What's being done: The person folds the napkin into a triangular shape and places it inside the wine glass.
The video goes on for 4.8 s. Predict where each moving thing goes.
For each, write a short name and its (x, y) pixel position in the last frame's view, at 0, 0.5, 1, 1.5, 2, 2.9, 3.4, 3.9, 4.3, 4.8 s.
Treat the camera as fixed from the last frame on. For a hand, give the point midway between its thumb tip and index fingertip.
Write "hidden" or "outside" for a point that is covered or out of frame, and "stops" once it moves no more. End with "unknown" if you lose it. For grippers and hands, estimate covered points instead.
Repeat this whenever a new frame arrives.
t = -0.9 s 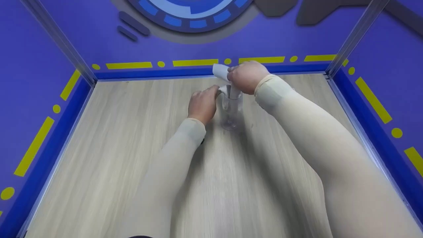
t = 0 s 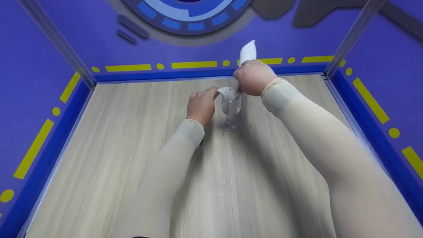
right hand: (244, 87) (243, 90) (240, 93) (241, 90) (244, 92) (246, 94) (248, 95) stops

